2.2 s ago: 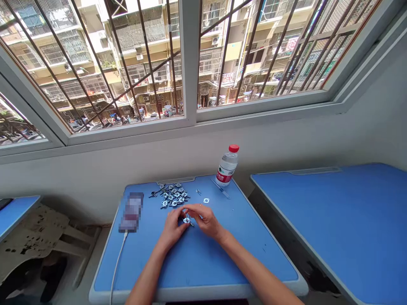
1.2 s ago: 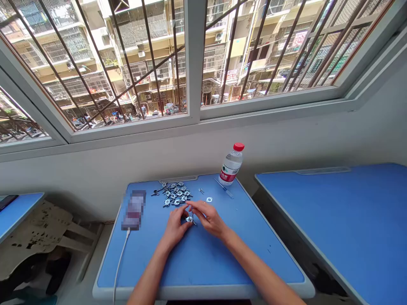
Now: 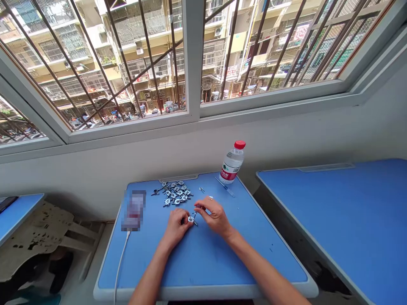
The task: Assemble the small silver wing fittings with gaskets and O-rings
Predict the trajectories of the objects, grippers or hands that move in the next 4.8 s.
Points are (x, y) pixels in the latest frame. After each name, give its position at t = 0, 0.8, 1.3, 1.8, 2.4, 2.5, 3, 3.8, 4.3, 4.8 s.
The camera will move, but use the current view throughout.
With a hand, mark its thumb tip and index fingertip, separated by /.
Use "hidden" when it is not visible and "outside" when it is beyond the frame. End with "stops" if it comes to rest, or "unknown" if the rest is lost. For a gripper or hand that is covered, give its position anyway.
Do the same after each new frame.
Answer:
small screwdriver: (196, 211) (194, 210) (193, 210) (195, 211) (194, 210) (195, 210) (197, 210) (205, 203) (200, 207) (200, 206)
left hand: (192, 222)/(186, 226) (191, 220)/(186, 226) (191, 221)/(187, 226) (191, 222)/(186, 226) (191, 221)/(187, 226) (191, 221)/(187, 226) (189, 222)/(189, 223) (188, 220)/(187, 218) (190, 219)/(192, 217) (192, 221)/(195, 220)
right hand: (195, 207)/(192, 207) (191, 208)/(188, 208) (194, 208)/(187, 208) (193, 207)/(191, 209) (194, 209)/(190, 208) (194, 208)/(192, 210) (197, 205)/(196, 208) (207, 203)/(205, 204) (205, 208)/(202, 208) (193, 224)/(200, 227)

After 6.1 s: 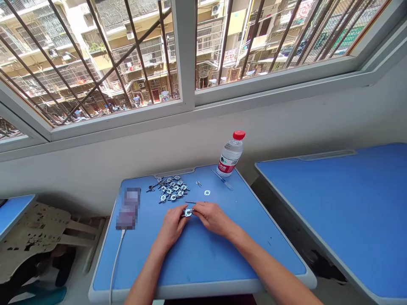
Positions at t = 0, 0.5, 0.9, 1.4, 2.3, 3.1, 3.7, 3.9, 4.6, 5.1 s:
left hand: (187, 215)/(190, 208) (184, 214)/(188, 209) (186, 215)/(191, 207) (183, 217)/(189, 210) (190, 218)/(184, 205) (185, 218)/(185, 204) (184, 211)/(189, 207) (183, 207)/(187, 217) (186, 210)/(182, 222) (186, 209)/(182, 221)
right hand: (194, 211)/(194, 217) (189, 217)/(189, 211) (190, 211)/(191, 211) (192, 212)/(195, 219) (191, 214)/(194, 222) (192, 215)/(193, 223) (191, 211)/(191, 220) (191, 211)/(193, 221) (187, 216)/(194, 219) (190, 219)/(194, 220)

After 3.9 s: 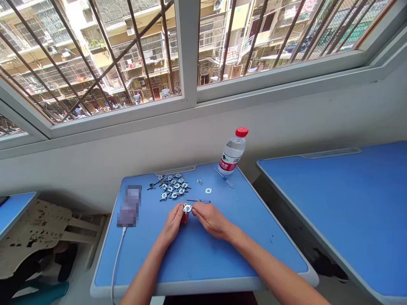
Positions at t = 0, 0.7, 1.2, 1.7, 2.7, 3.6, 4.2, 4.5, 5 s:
left hand: (184, 205)/(188, 215) (187, 207)/(182, 219) (187, 207)/(183, 219) (187, 207)/(183, 219) (184, 205)/(180, 218) (187, 208)/(183, 220) (187, 210)/(183, 223) (187, 208)/(184, 222) (185, 207)/(183, 219)
right hand: (192, 209)/(194, 218) (188, 213)/(195, 217) (190, 216)/(195, 218) (193, 212)/(199, 221) (190, 210)/(196, 216) (191, 219)/(187, 207) (185, 223)/(188, 212) (186, 221)/(185, 209) (189, 216)/(196, 218)

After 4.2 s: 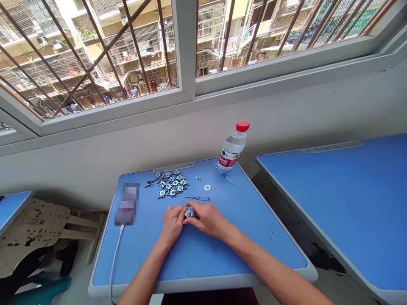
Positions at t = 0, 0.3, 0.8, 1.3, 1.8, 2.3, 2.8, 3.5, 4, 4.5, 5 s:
left hand: (185, 208)/(182, 220) (185, 206)/(183, 219) (183, 205)/(182, 217) (183, 204)/(182, 217) (184, 205)/(183, 218) (180, 202)/(182, 216) (187, 210)/(183, 210) (186, 212)/(185, 211) (185, 213)/(183, 216) stops
right hand: (184, 221)/(186, 209) (184, 219)/(184, 207) (188, 214)/(195, 216) (191, 213)/(196, 218) (192, 208)/(193, 218) (191, 208)/(194, 217) (187, 214)/(191, 221) (192, 214)/(180, 203) (191, 217)/(178, 204) (194, 213)/(179, 205) (192, 211)/(183, 208)

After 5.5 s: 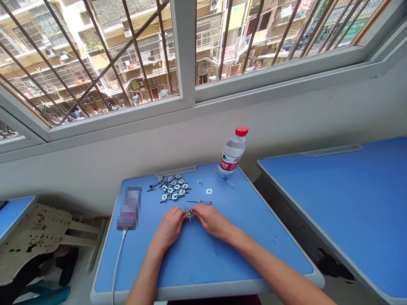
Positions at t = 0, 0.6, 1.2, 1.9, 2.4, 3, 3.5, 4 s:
left hand: (184, 214)/(186, 219) (183, 214)/(185, 223) (185, 215)/(185, 224) (185, 216)/(190, 212) (188, 218)/(191, 214) (185, 213)/(188, 208) (189, 217)/(190, 208) (188, 219)/(194, 213)
right hand: (195, 211)/(191, 217) (190, 222)/(195, 222) (195, 216)/(198, 226) (196, 215)/(196, 222) (193, 216)/(193, 223) (194, 209)/(192, 212) (194, 209)/(194, 215) (194, 212)/(193, 217)

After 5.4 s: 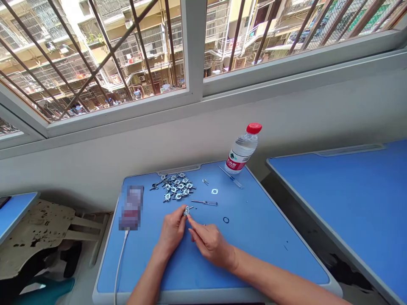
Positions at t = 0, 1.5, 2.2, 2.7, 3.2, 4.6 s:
left hand: (184, 215)/(190, 208) (186, 212)/(186, 213) (186, 212)/(186, 215) (186, 212)/(187, 216) (186, 212)/(187, 216) (186, 214)/(190, 219)
right hand: (193, 231)/(182, 215) (199, 212)/(198, 219) (199, 213)/(198, 220) stops

